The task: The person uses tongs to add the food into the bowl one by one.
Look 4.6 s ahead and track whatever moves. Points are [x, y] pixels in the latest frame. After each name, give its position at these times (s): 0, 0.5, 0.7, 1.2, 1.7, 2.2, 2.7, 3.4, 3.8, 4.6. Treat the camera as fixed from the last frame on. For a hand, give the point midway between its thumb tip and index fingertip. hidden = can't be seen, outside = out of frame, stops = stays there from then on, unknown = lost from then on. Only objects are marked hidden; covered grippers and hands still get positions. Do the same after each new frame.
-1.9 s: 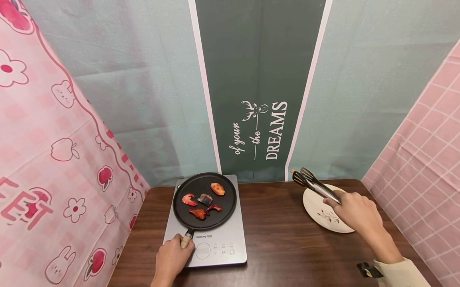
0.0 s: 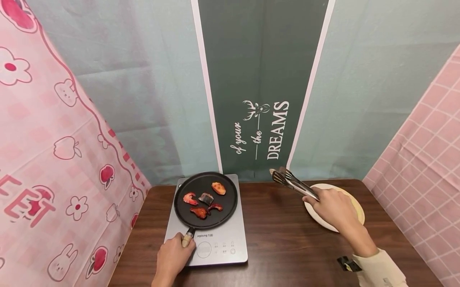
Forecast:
metal tongs: [298, 185] [294, 185] [292, 185] [286, 184] [278, 185] [269, 186] [261, 188] [249, 194] [245, 197] [242, 202]
yellowish mussel: [274, 173] [269, 174] [267, 173] [262, 173] [255, 174] [246, 177] [238, 179] [228, 188] [226, 192] [223, 199]
right hand: [316, 200] [310, 199] [308, 200] [303, 199] [296, 199] [287, 200] [279, 200] [267, 205] [262, 208] [260, 215]

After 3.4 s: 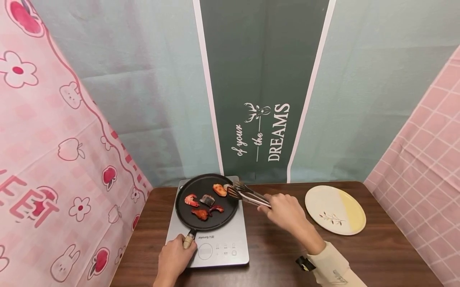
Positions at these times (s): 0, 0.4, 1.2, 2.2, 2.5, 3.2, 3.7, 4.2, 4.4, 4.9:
metal tongs: [250, 195] [246, 198] [243, 203] [242, 205] [242, 205] [243, 203] [247, 202] [258, 199] [263, 197] [277, 196]
yellowish mussel: [229, 189] [227, 193] [224, 200] [224, 202] stops
right hand: [268, 207] [263, 210] [261, 217] [261, 218] [261, 218] [259, 214] [263, 211] [274, 207] [279, 206] [294, 206]

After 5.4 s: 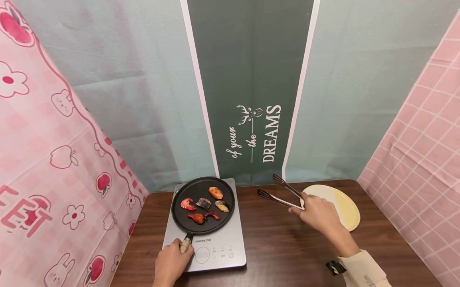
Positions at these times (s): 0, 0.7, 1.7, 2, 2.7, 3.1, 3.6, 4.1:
metal tongs: [285, 195] [301, 195] [327, 200] [331, 203] [335, 206] [337, 210] [337, 212] [336, 214]
right hand: [302, 209] [317, 207] [343, 209] [348, 211] [353, 218] [355, 222] [355, 226] [354, 228]

